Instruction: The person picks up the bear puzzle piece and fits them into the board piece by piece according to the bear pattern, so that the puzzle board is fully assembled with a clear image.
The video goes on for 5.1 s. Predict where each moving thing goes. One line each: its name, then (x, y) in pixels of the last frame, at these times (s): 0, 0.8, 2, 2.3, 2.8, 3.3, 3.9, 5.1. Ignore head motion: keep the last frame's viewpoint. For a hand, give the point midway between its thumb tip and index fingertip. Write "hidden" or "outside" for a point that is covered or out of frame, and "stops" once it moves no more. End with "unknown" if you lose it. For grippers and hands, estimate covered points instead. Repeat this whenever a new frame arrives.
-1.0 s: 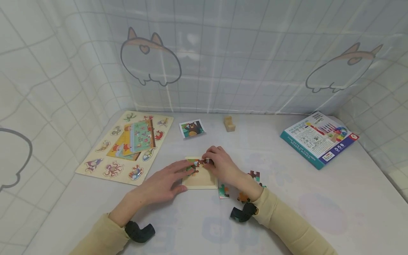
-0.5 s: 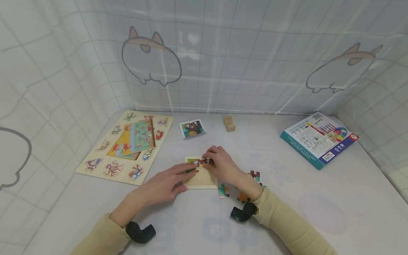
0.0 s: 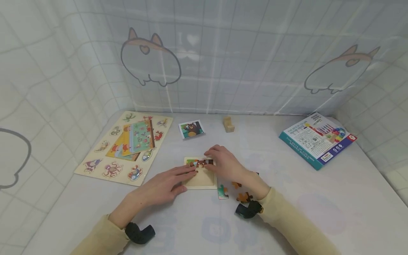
brown and orange bear face puzzle piece: (237, 185) (237, 185) (237, 178) (237, 177) (237, 176) (237, 175) (236, 173) (200, 167)
right hand: (199, 162) (234, 170) (234, 180) (235, 179) (236, 179) (236, 176) (235, 174) (199, 169)

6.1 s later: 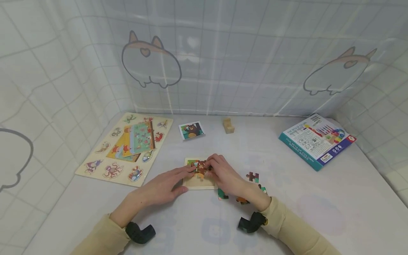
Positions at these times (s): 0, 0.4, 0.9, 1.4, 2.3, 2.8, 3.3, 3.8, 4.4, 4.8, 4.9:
right hand: (199, 173) (198, 174) (198, 173) (198, 174) (203, 168) (203, 168) (203, 168) (205, 171) (234, 171) (247, 173) (247, 174)

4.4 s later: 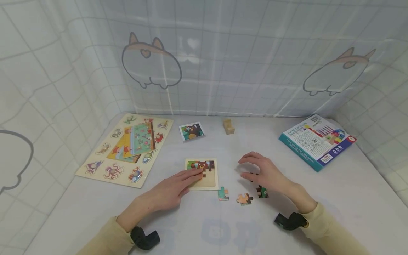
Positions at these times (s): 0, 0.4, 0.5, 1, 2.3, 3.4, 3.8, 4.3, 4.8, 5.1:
dark brown edge puzzle piece: (253, 178) (253, 178) (253, 178) (253, 177) (253, 175) (253, 173) (252, 173) (244, 172) (226, 171) (222, 170)
right hand: (235, 171) (247, 174) (248, 175) (251, 181) (252, 179) (251, 176) (252, 176) (243, 175) (224, 174) (220, 173)

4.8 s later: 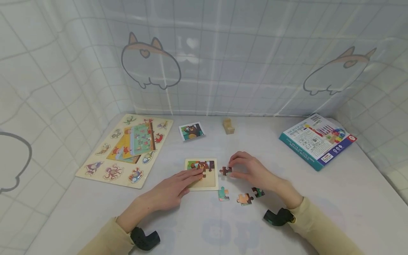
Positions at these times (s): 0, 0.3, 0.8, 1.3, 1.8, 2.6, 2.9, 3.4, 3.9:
dark brown edge puzzle piece: (226, 171) (222, 170) (211, 171) stops
right hand: (225, 174) (220, 173) (209, 173) (207, 174) stops

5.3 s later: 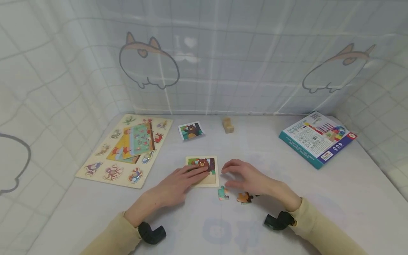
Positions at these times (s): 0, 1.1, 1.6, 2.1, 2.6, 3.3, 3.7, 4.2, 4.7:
teal corner puzzle piece: (223, 193) (222, 193) (223, 192) (222, 192) (223, 191) (214, 177) (204, 173) (197, 173) (196, 175)
left hand: (193, 181) (191, 182) (189, 182) (185, 179) (183, 179) (186, 178) (187, 178) unknown
right hand: (217, 181) (221, 196) (220, 196) (220, 196) (220, 194) (212, 181) (202, 178) (195, 177) (193, 179)

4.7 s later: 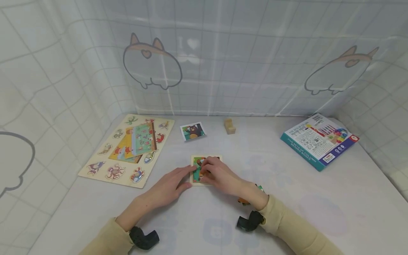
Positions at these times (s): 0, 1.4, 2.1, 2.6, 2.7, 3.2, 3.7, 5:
right hand: (195, 180) (194, 180) (200, 176) (203, 172) (203, 172) (204, 172) (220, 178) (240, 197)

